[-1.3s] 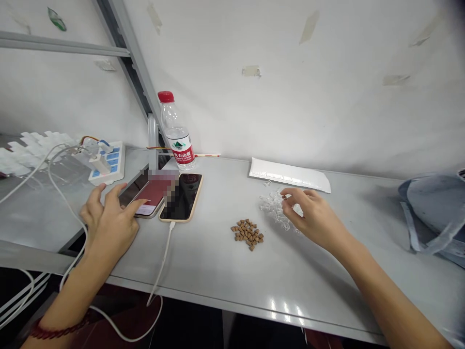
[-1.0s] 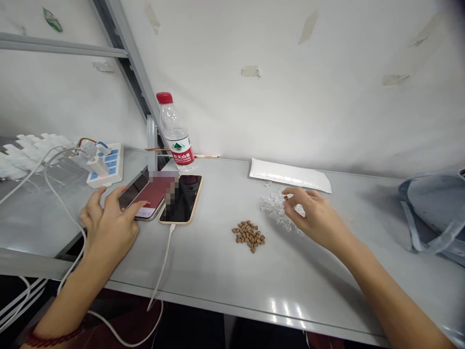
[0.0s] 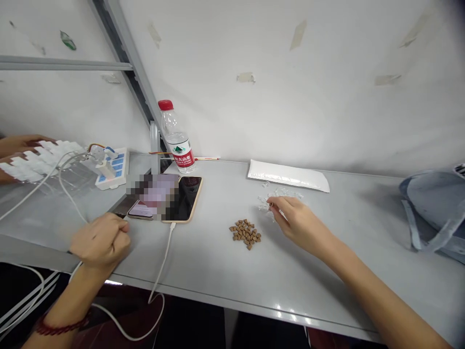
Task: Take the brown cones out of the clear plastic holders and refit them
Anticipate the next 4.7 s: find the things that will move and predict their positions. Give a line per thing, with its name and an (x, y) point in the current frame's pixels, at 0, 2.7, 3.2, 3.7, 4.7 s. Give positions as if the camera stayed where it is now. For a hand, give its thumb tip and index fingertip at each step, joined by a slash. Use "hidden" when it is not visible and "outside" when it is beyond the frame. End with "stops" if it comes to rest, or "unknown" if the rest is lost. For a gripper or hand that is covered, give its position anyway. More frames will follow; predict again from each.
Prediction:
right hand: (276, 207)/(266, 205) (276, 217)/(260, 214) (276, 219)/(260, 217) (275, 217)/(260, 215) (261, 216)/(252, 215)

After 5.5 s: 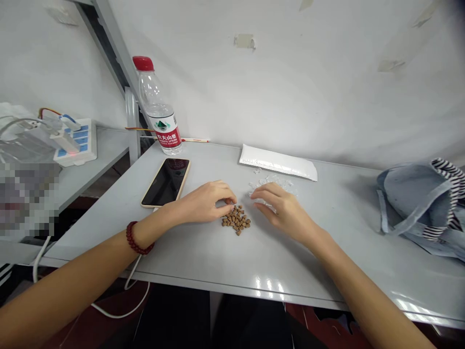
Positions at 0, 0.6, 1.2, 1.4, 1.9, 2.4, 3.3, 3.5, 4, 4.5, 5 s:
left hand: (232, 206)/(236, 207) (235, 211)/(236, 211) (233, 205)/(233, 205) (232, 205)/(233, 205) (229, 205)/(234, 209) (230, 204)/(228, 205) (245, 205)/(244, 205) (246, 209)/(246, 209) (251, 215)/(248, 214) (249, 206)/(249, 206) (248, 204)/(251, 203)
right hand: (258, 203)/(249, 201) (245, 213)/(236, 214) (253, 207)/(246, 205) (254, 209)/(245, 208) (273, 203)/(265, 200) (269, 219)/(264, 212) (250, 209)/(248, 208) (253, 206)/(249, 207) (253, 209)/(251, 210) (252, 206)/(248, 203) (255, 197)/(251, 193)

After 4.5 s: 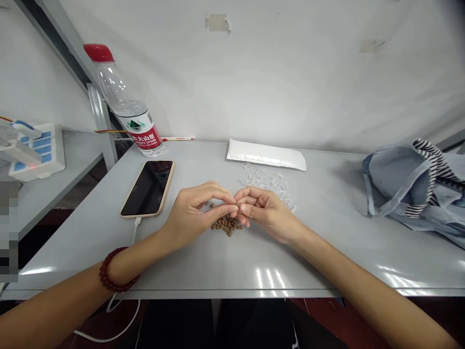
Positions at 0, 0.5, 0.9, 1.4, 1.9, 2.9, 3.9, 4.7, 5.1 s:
brown cone with clear plastic holder: (237, 206) (237, 199) (234, 207) (236, 205) (234, 202) (217, 182) stops
left hand: (236, 207)/(236, 206) (235, 204)/(238, 202) (229, 199)/(238, 202) (231, 204)/(241, 205) (234, 207)/(234, 201) (202, 195)/(205, 190) (231, 200)/(232, 202) (232, 206)/(238, 198) (236, 209)/(236, 201)
right hand: (239, 206)/(236, 203) (242, 196)/(239, 192) (233, 210)/(227, 204) (237, 204)/(233, 201) (234, 203)/(229, 194) (249, 192)/(238, 193) (234, 203)/(229, 206) (235, 201)/(234, 201) (231, 203)/(235, 199)

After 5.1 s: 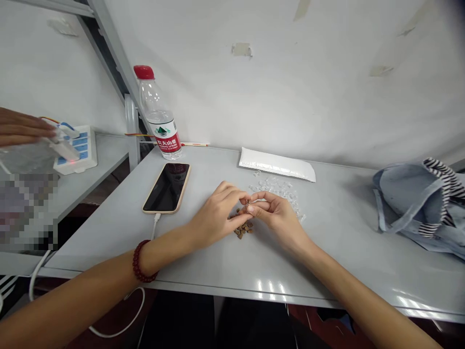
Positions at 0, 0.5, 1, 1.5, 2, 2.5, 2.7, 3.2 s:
brown cone with clear plastic holder: (246, 207) (236, 205) (234, 201) stops
left hand: (250, 212)/(250, 205) (238, 207)/(237, 202) (232, 201)/(234, 200) (218, 188)/(223, 190) (226, 200)/(222, 201) (226, 200)/(224, 205) (232, 201)/(232, 205) (244, 217)/(242, 218)
right hand: (246, 206)/(249, 203) (248, 206)/(246, 198) (261, 197)/(253, 200) (265, 199)/(259, 199) (266, 211)/(260, 206) (263, 211)/(255, 210) (258, 213)/(251, 212) (259, 218)/(249, 221)

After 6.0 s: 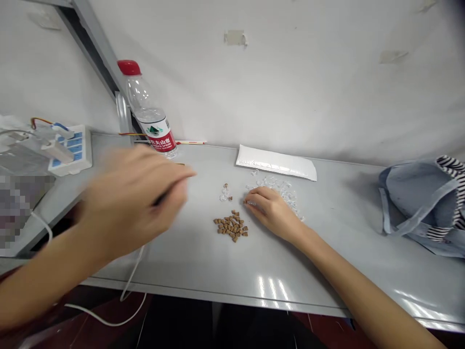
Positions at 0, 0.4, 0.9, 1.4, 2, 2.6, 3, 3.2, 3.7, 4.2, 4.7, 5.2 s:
brown cone with clear plastic holder: hidden hidden hidden hidden (242, 204) (244, 206) (241, 210) (244, 207) (229, 197) (230, 195) stops
left hand: (190, 182)/(197, 179) (228, 188)/(234, 188) (242, 203)/(244, 203) (236, 211)/(237, 215) (244, 208)/(237, 206) (249, 215)/(238, 209) (245, 217)/(233, 213) (247, 217)/(237, 217) (234, 203)/(228, 198) (229, 200)/(229, 205) (213, 205)/(213, 205) (222, 190)/(226, 188)
right hand: (248, 205)/(243, 203) (258, 189)/(251, 185) (255, 192)/(248, 187) (256, 203)/(244, 199) (250, 209)/(239, 205) (250, 208)/(239, 204) (255, 214)/(242, 209) (258, 214)/(246, 215) (274, 193)/(269, 194) (270, 205)/(266, 210) (268, 208)/(262, 210) (265, 202)/(255, 198)

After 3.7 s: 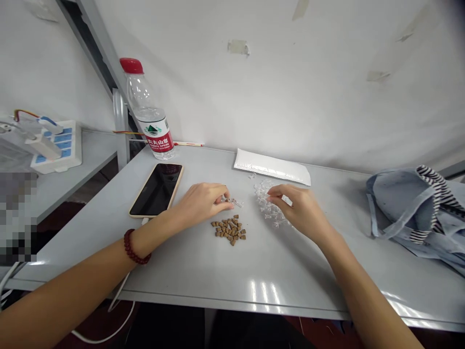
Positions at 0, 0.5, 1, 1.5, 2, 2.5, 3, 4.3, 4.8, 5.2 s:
brown cone with clear plastic holder: hidden hidden hidden hidden hidden (243, 207) (250, 212) (243, 190) (243, 190) hidden
left hand: (231, 207)/(226, 202) (227, 203)/(227, 208) (210, 208)/(210, 208) (220, 193)/(224, 191) (237, 216)/(242, 219) (240, 206)/(239, 208) (245, 215)/(252, 212) (217, 209)/(223, 211) (233, 223)/(232, 230) (228, 223)/(229, 231)
right hand: (271, 197)/(267, 198) (268, 209)/(263, 214) (265, 212)/(259, 214) (263, 205)/(253, 201) (253, 210)/(245, 207) (251, 212)/(245, 210) (250, 214)/(242, 212) (259, 178)/(250, 179) (246, 215)/(236, 216) (248, 213)/(238, 212)

